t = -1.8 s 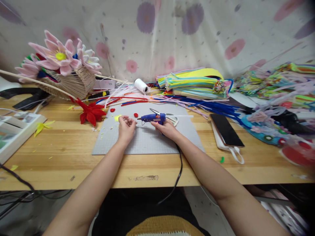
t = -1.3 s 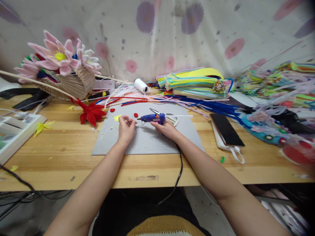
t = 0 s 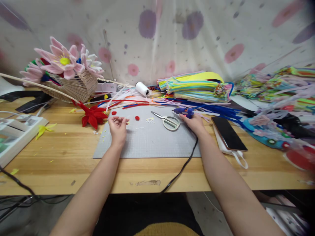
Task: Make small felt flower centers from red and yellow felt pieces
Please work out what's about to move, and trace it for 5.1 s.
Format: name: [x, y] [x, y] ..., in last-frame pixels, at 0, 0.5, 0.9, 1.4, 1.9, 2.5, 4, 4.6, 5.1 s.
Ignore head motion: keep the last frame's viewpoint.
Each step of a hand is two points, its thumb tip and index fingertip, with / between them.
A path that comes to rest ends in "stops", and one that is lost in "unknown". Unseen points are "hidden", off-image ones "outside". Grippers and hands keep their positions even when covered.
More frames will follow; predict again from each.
small yellow felt strip: hidden [127, 124] [127, 124] [130, 123] [149, 123] [144, 127] [142, 131] [146, 124] [142, 125]
thin white flower stamen: [127, 120] [109, 114] [111, 114] [113, 117] [136, 128] [140, 132] [140, 133] [132, 124] [140, 125]
left hand: [126, 118]/[118, 118] [109, 117]/[101, 118] [110, 117]/[103, 119] [113, 117]/[104, 118] [135, 127]/[129, 118] [139, 131]/[135, 117] [140, 133]/[137, 118] [132, 122]/[127, 118] [140, 123]/[134, 120]
right hand: [180, 114]/[182, 115] [181, 123]/[189, 124] [139, 123]/[136, 121] [134, 121]/[132, 117] [151, 123]/[151, 118] [147, 126]/[142, 126] [145, 129]/[140, 126] [146, 121]/[148, 119] [143, 123]/[146, 120]

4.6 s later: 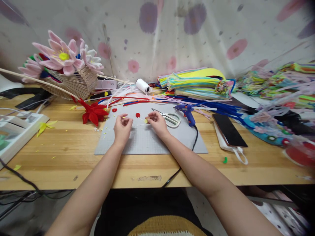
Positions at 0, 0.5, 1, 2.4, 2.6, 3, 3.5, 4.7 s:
thin white flower stamen: [133, 121] [140, 122] [140, 122] [139, 122] [139, 122] [140, 122] [142, 122] hidden
left hand: [133, 119]/[127, 115] [141, 120]/[134, 117] [141, 121]/[133, 117] [140, 120]/[131, 117] [139, 120]/[132, 116] [142, 122]/[134, 115] [143, 122]/[133, 114] [140, 120]/[132, 115]
right hand: [147, 119]/[149, 116] [144, 120]/[146, 117] [143, 120]/[146, 117] [139, 123]/[145, 115] stops

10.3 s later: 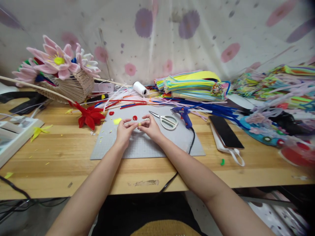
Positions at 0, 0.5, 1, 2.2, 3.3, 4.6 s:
blue hot glue gun: [183, 112] [183, 112] [183, 112] [183, 112] [183, 113] [151, 121]
small yellow felt strip: [139, 124] [138, 125] [138, 125] [139, 125] [132, 123] [135, 125]
left hand: [139, 123]/[131, 120] [139, 124]/[129, 121] [139, 122]/[130, 120] [139, 124]/[132, 120] [131, 122]/[122, 119] [134, 124]/[126, 120]
right hand: [138, 127]/[143, 119] [137, 128]/[142, 120] [138, 127]/[143, 120] [140, 125]/[142, 120] [178, 118]/[180, 116] [148, 126]/[150, 128]

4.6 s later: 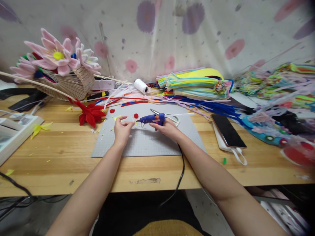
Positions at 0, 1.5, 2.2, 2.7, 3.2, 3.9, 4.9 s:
blue hot glue gun: [153, 119] [155, 119] [182, 109] stops
left hand: [135, 122]/[127, 118] [134, 121]/[127, 117] [132, 119]/[124, 117] [133, 119]/[125, 117] [134, 120]/[126, 117] [129, 116]/[130, 119] [141, 123]/[140, 127]
right hand: [150, 124]/[152, 126] [153, 125]/[155, 126] [177, 111]/[180, 113] [179, 119]/[187, 118] [136, 127]/[140, 119] [139, 123]/[141, 121] [140, 122]/[142, 119]

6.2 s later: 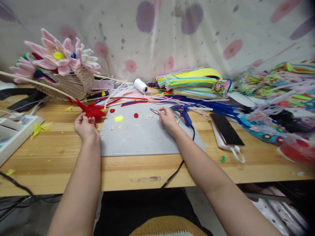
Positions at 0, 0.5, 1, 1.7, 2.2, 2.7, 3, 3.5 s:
left hand: [86, 118]/[85, 115] [83, 118]/[85, 116] [93, 110]/[100, 115] [145, 128]/[144, 118] [143, 130]/[146, 120] [143, 133]/[146, 121] [120, 117]/[118, 113] [104, 115]/[104, 111]
right hand: [157, 111]/[158, 112] [147, 120]/[146, 121] [153, 121]/[152, 121] [145, 124]/[148, 122] [157, 110]/[159, 112] [145, 123]/[145, 120] [145, 124]/[145, 120] [157, 114]/[156, 112]

